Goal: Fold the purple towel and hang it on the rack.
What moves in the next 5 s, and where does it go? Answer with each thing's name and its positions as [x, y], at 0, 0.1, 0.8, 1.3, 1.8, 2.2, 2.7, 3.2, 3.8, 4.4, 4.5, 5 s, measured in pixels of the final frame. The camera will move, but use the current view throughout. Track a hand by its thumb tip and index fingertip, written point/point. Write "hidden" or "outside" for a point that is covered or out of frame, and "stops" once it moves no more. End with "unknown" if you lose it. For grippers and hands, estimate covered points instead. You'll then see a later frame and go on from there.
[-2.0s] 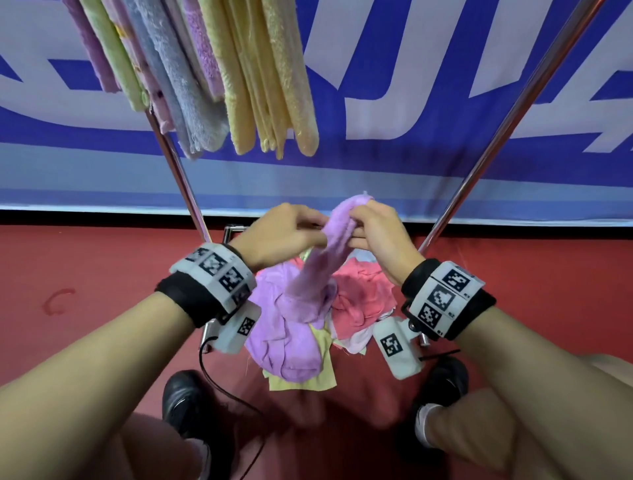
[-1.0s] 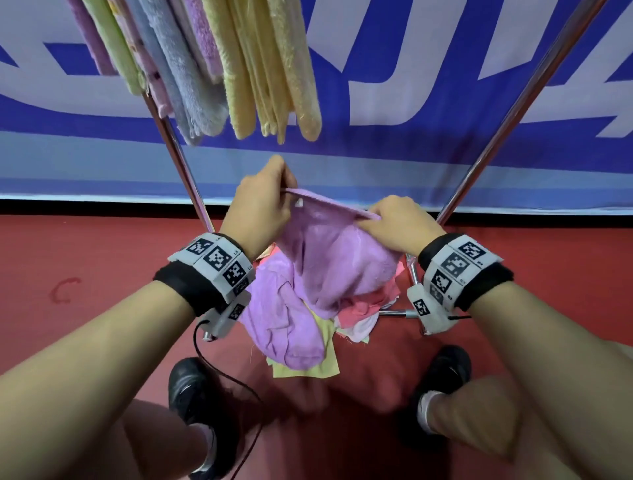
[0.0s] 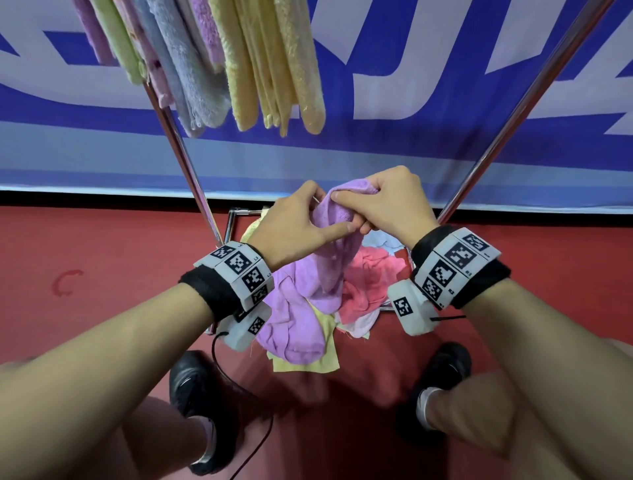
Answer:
purple towel: [329, 252] [330, 252] [320, 232] [326, 239] [321, 248] [314, 251] [310, 241] [313, 223] [348, 198] [345, 207] [346, 206] [317, 232]
left hand: [354, 224]/[323, 210] [349, 221]/[321, 211] [297, 190]/[291, 183] [286, 218]/[313, 220] [314, 191]/[319, 204] [300, 210]/[312, 197] [313, 204]/[308, 197] [309, 160]/[306, 164] [329, 191]/[322, 196] [329, 214]/[334, 210] [329, 208]/[324, 209] [307, 179]/[302, 183]
right hand: [339, 191]/[351, 211] [337, 191]/[349, 213] [364, 183]/[365, 182] [355, 184]/[361, 182] [321, 212]/[329, 207] [331, 217]/[326, 201] [321, 194]/[323, 205] [313, 197]/[320, 198] [379, 130]/[375, 133] [370, 151]/[354, 153] [376, 149]/[360, 148] [325, 190]/[311, 204]

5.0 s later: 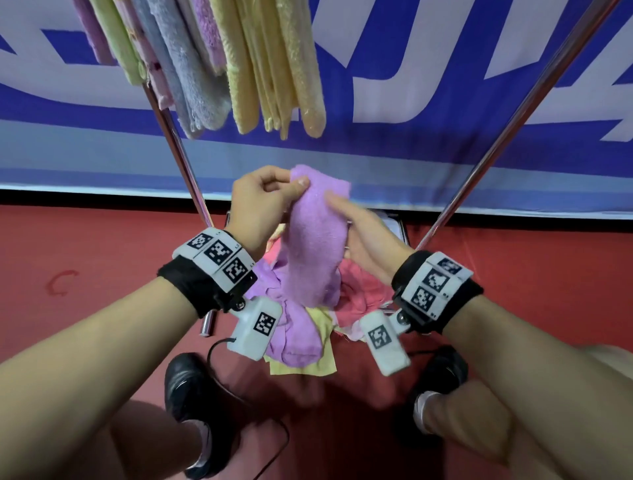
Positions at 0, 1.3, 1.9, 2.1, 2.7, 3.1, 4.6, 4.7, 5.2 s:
left hand: [307, 183]/[302, 186] [308, 180]/[306, 186] [315, 191]/[313, 188] [303, 186]/[304, 186] [280, 179]/[287, 179] [306, 160]/[315, 191] [315, 184]/[314, 201] [319, 190]/[309, 200] [319, 199]/[303, 203]
right hand: [325, 194]/[311, 207] [327, 175]/[324, 197] [321, 173]/[331, 206] [324, 178]/[323, 202] [323, 191]/[320, 203] [330, 183]/[334, 183] [337, 184]/[312, 192] [332, 198]/[321, 202] [326, 184]/[321, 189]

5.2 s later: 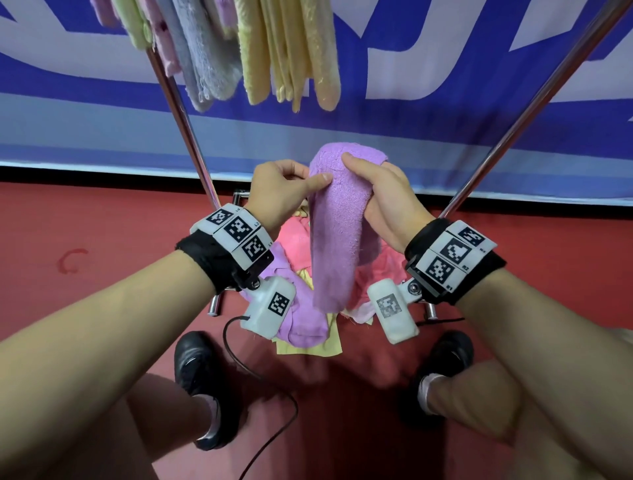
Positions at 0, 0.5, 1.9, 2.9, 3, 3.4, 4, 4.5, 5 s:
purple towel: [339, 216] [336, 203] [348, 219] [341, 213] [337, 209] [353, 194] [327, 223] [372, 222] outside
left hand: [331, 177]/[315, 182] [343, 168]/[331, 180] [335, 168]/[322, 180] [323, 170]/[315, 174] [324, 171]/[314, 174] [333, 166]/[323, 180] [312, 153]/[299, 168] [365, 61]/[405, 119] unknown
right hand: [339, 162]/[333, 167] [347, 149]/[337, 158] [350, 156]/[350, 152] [347, 155]/[352, 158] [349, 156]/[352, 159] [365, 161]/[361, 147] [340, 185]/[330, 186] [377, 112]/[336, 123] outside

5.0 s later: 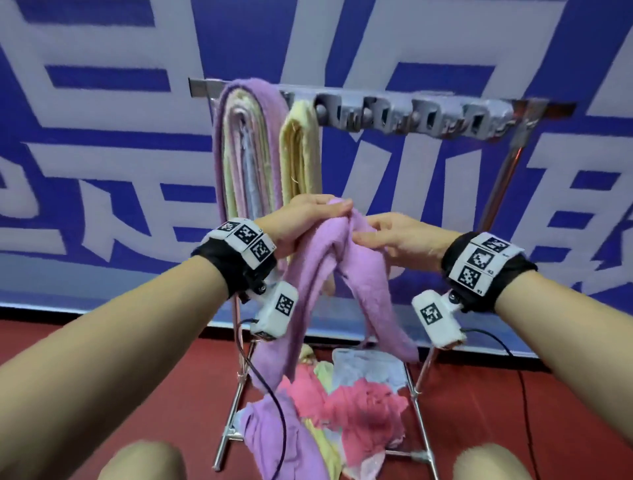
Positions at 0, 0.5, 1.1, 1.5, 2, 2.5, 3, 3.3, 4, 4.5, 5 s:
purple towel: [336, 252] [330, 154] [294, 113] [285, 150] [274, 178] [310, 205] [301, 205] [305, 205] [309, 181] [314, 172] [315, 203]
left hand: [351, 207]/[353, 219] [336, 94]/[335, 119] [280, 73]/[274, 97] [290, 67]/[274, 77] [278, 107]/[271, 112] [277, 176]/[308, 163] [291, 184]/[288, 184] [319, 202]/[316, 196] [327, 206]/[321, 196] [337, 208]/[329, 193] [283, 240]/[273, 233]
right hand: [353, 240]/[345, 246] [348, 153]/[337, 181] [342, 108]/[326, 116] [326, 128]/[321, 152] [329, 164]/[329, 169] [285, 150]/[317, 142] [310, 159]/[334, 138] [288, 171]/[317, 156] [323, 182]/[324, 168] [305, 180]/[331, 162] [324, 185]/[338, 168]

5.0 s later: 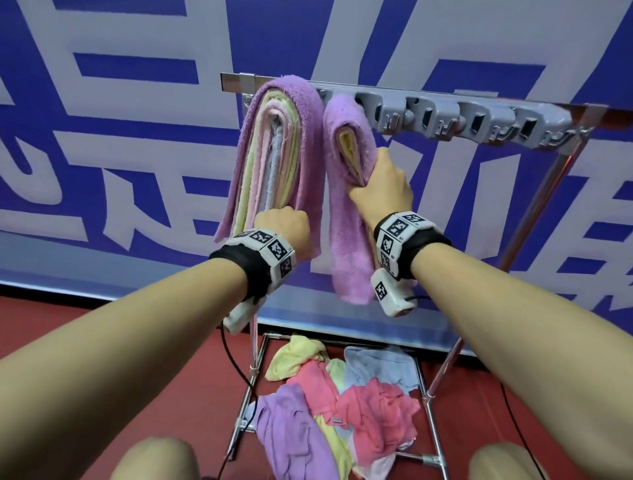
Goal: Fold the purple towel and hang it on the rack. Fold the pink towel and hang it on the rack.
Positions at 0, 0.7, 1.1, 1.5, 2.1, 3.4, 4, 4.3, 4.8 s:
purple towel: [346, 203] [335, 195] [334, 195] [333, 206] hidden [358, 288] stops
pink towel: [376, 416] [376, 416] [376, 416] [376, 416] [376, 416] [361, 431] [354, 412] [354, 398] [357, 408]
left hand: [310, 240]/[299, 232] [333, 244]/[321, 261] [344, 252]/[332, 246] [363, 269]/[363, 270] [345, 400]/[335, 379] [382, 401]/[385, 383] [371, 360]/[368, 360] [343, 346]/[346, 340] [369, 360]/[355, 362]
right hand: [356, 184]/[372, 167] [330, 242]/[341, 216] [373, 261]/[365, 266] [363, 277]/[358, 260] [360, 416]/[372, 400] [370, 375]/[382, 379] [372, 361]/[378, 360] [362, 363]/[380, 365] [366, 358]/[377, 370]

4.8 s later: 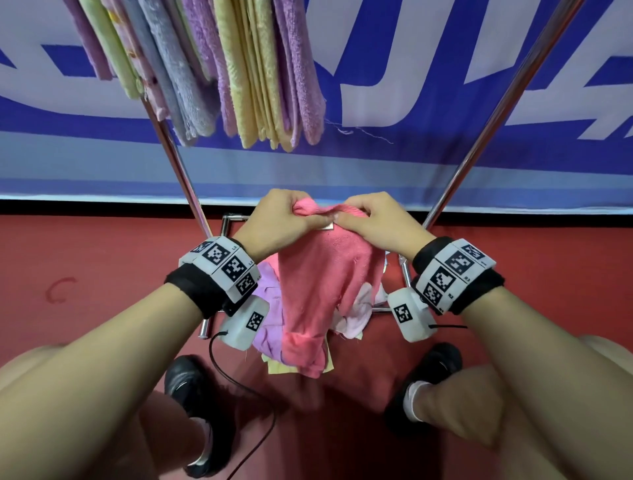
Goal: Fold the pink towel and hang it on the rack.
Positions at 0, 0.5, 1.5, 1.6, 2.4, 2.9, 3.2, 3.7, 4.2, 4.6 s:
pink towel: [321, 277] [322, 283] [315, 277] [318, 274] [302, 279] [298, 298] [297, 295] [298, 293] [311, 265] [303, 271]
left hand: [334, 217]/[316, 223] [314, 230]/[311, 222] [307, 231]/[306, 236] [308, 235]/[300, 237] [287, 231]/[266, 226] [310, 249]/[313, 245] [298, 241]/[290, 233] [301, 239]/[286, 225] [310, 240]/[308, 244] [281, 181]/[284, 198]
right hand: [331, 216]/[346, 229] [349, 210]/[330, 205] [345, 210]/[336, 204] [354, 210]/[342, 200] [330, 224]/[334, 223] [338, 215]/[327, 222] [329, 235]/[315, 218] [301, 232]/[307, 235] [322, 188]/[323, 186] [300, 221]/[296, 222]

